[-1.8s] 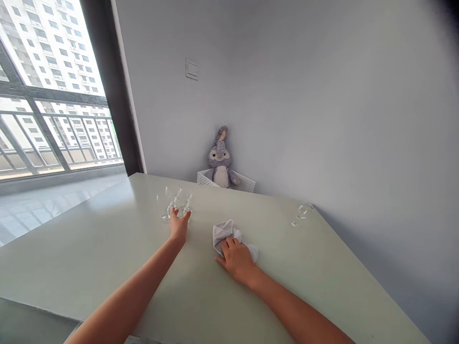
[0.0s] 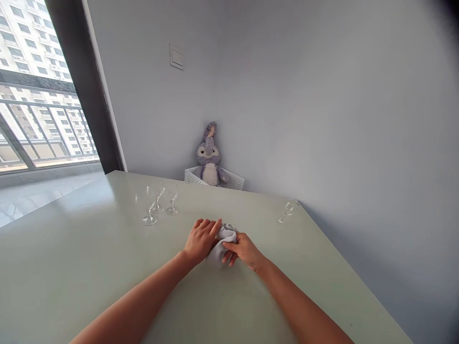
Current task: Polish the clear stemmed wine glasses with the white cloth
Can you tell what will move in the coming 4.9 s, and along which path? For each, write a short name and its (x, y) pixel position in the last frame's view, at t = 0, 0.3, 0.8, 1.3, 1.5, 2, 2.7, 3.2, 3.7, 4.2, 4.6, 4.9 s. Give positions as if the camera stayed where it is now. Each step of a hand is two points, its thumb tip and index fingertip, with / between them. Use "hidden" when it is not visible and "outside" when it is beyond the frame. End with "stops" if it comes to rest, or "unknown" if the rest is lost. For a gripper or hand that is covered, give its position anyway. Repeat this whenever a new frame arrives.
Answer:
white cloth: (223, 245) (229, 250) (235, 254) (238, 250) (238, 256) (257, 219) (243, 238) (226, 266) (225, 258) (209, 295) stops
clear stemmed wine glass: (224, 234) (228, 239) (232, 238) (236, 236) (236, 240) (224, 226) (239, 249) (230, 230) (216, 224) (218, 229) (245, 220) (272, 210)
left hand: (219, 235)/(223, 222) (225, 248)/(225, 233) (226, 243)/(231, 230) (229, 241)/(230, 230) (230, 244)/(221, 244) (218, 228)/(220, 241) (229, 254)/(232, 242) (227, 240)/(230, 237) (219, 235)/(209, 213) (219, 237)/(210, 216) (219, 235)/(211, 215) (215, 231)/(208, 218)
right hand: (224, 242)/(220, 243) (231, 247)/(229, 254) (240, 237)/(235, 246) (243, 234)/(237, 239) (237, 255)/(237, 258) (254, 230)/(247, 226) (245, 230)/(243, 243) (223, 253)/(219, 258) (225, 247)/(218, 254) (219, 243)/(217, 239) (243, 229)/(242, 227) (268, 217)/(267, 220)

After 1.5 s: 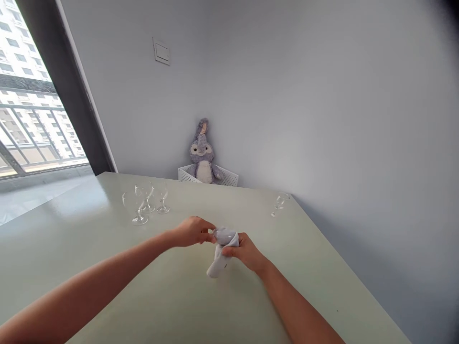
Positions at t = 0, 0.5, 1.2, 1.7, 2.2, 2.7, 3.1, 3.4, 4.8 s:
white cloth: (223, 251) (244, 214) (231, 234) (212, 262) (212, 255) (195, 292) (195, 292) (195, 292) (194, 287)
clear stemmed wine glass: (222, 236) (213, 223) (226, 244) (216, 226) (201, 222) (204, 226) (235, 215) (263, 204) (263, 205)
left hand: (217, 240)/(210, 241) (207, 225)/(210, 238) (218, 250)/(221, 238) (215, 236)/(219, 233) (206, 231)/(197, 210) (207, 234)/(198, 213) (208, 232)/(200, 213) (205, 228)/(198, 215) (174, 198)/(168, 198)
right hand: (224, 251)/(224, 253) (243, 225)/(236, 221) (234, 226)/(232, 239) (210, 249)/(208, 254) (213, 244)/(207, 250) (208, 239)/(206, 235) (234, 224)/(233, 223) (260, 212)/(259, 214) (199, 264)/(203, 273)

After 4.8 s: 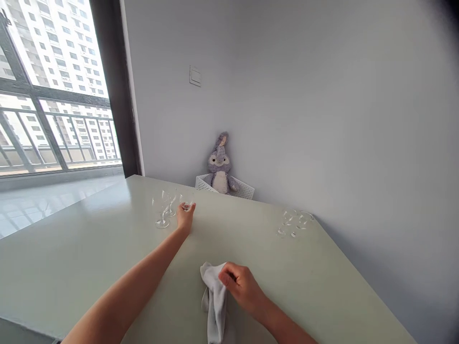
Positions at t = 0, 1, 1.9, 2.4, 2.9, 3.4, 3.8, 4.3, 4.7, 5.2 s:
white cloth: (215, 298) (235, 266) (238, 271) (242, 256) (240, 258) (252, 240) (239, 242) (254, 245) (241, 250) (241, 261)
clear stemmed wine glass: (186, 204) (231, 238) (238, 258) (245, 246) (242, 248) (237, 247) (236, 247) (253, 248) (244, 238) (246, 243)
left hand: (195, 205)/(189, 204) (230, 243)/(229, 229) (238, 263)/(230, 263) (235, 250)/(233, 247) (228, 253)/(226, 252) (227, 253)/(225, 256) (224, 248)/(223, 251) (238, 256)/(242, 238) (229, 251)/(232, 227) (235, 250)/(239, 235)
right hand: (221, 275)/(223, 285) (242, 260)/(239, 238) (241, 276)/(237, 272) (250, 254)/(242, 256) (245, 256)/(237, 255) (253, 252)/(246, 247) (237, 266)/(232, 245) (263, 237)/(256, 240) (250, 246)/(240, 243) (240, 256)/(236, 253)

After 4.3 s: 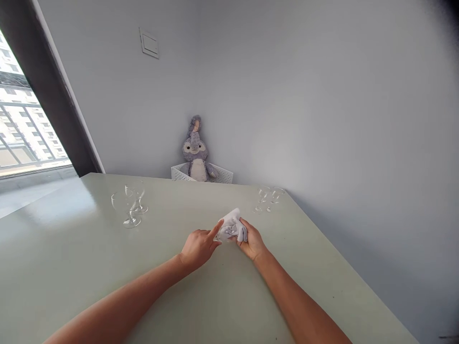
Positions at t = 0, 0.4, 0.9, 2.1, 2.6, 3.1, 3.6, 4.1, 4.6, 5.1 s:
white cloth: (232, 226) (219, 234) (219, 245) (217, 247) (216, 247) (215, 243) (217, 239) (219, 269) (227, 268) (227, 268)
clear stemmed wine glass: (229, 230) (219, 223) (220, 229) (207, 231) (206, 231) (204, 229) (198, 223) (195, 217) (225, 232) (248, 200)
left hand: (217, 240)/(220, 222) (208, 237)/(208, 214) (212, 235)/(216, 220) (214, 230)/(212, 220) (214, 230)/(213, 220) (211, 228)/(208, 217) (205, 224)/(194, 209) (202, 223)/(190, 207) (226, 249)/(220, 222) (220, 246)/(226, 233)
right hand: (240, 218)/(234, 222) (227, 229)/(217, 228) (216, 240)/(214, 239) (218, 240)/(211, 240) (219, 240)/(212, 239) (218, 241)/(212, 239) (225, 230)/(216, 232) (220, 249)/(218, 268) (218, 238)/(219, 243) (244, 207)/(243, 207)

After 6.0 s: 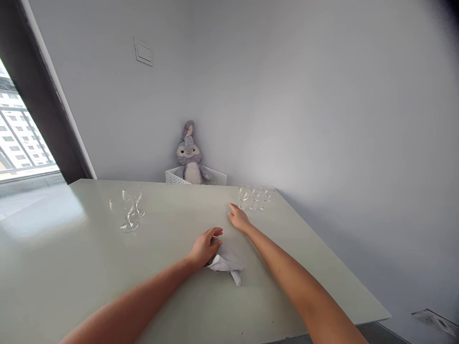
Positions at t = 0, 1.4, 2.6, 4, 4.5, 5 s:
white cloth: (227, 264) (231, 241) (210, 260) (219, 254) (218, 238) (211, 233)
clear stemmed wine glass: (123, 212) (119, 217) (207, 240) (214, 246) (212, 239) (206, 239)
left hand: (218, 243)/(223, 232) (136, 216)/(110, 216) (204, 242)/(212, 226) (209, 247)/(206, 257) (206, 244)/(204, 254) (203, 241)/(198, 249)
right hand: (232, 213)/(230, 204) (232, 221)/(230, 224) (208, 253)/(204, 249) (219, 259)/(217, 258) (220, 248)/(217, 253) (213, 252)/(207, 234)

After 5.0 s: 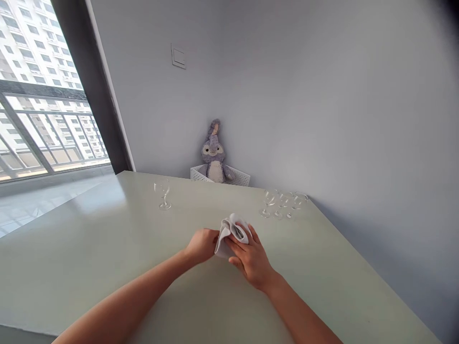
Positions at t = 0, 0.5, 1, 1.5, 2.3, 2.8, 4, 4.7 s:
white cloth: (232, 234) (245, 244) (238, 256) (237, 247) (234, 267) (236, 252) (227, 280) (227, 280)
clear stemmed wine glass: (227, 240) (240, 235) (238, 230) (220, 225) (224, 242) (228, 250) (228, 235) (278, 213)
left hand: (223, 241)/(218, 248) (233, 244)/(234, 230) (232, 242)/(236, 229) (224, 231)/(222, 217) (219, 241)/(233, 231) (221, 268)/(234, 248) (234, 249)/(227, 220) (221, 235)/(219, 221)
right hand: (234, 255)/(228, 235) (260, 227)/(246, 227) (237, 242)/(231, 241) (248, 231)/(239, 237) (228, 255)/(228, 265) (238, 256)/(235, 263) (233, 251)/(232, 242) (274, 221)/(273, 221)

